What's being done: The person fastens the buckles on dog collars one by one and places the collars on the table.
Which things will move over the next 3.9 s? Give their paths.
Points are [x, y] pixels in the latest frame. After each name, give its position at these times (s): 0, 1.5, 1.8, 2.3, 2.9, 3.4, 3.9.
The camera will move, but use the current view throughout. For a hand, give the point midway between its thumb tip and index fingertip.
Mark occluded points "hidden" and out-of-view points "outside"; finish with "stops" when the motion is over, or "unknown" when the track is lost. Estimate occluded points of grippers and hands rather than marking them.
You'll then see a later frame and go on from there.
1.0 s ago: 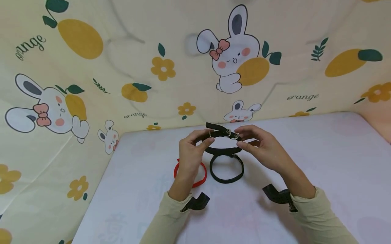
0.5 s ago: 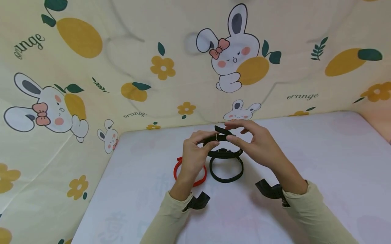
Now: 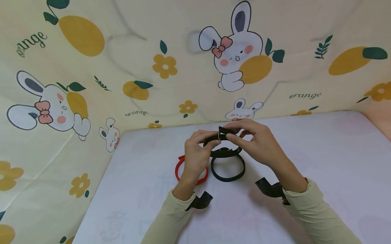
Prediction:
black dog collar with metal buckle: [223, 144] [221, 147] [225, 146] [226, 143] [233, 141] [238, 141] [255, 147]
left hand: [224, 137] [223, 135] [221, 132] [217, 131] [220, 133] [224, 135] [242, 145]
right hand: [229, 132] [229, 135] [233, 136] [237, 132] [244, 125] [255, 140] [274, 144]

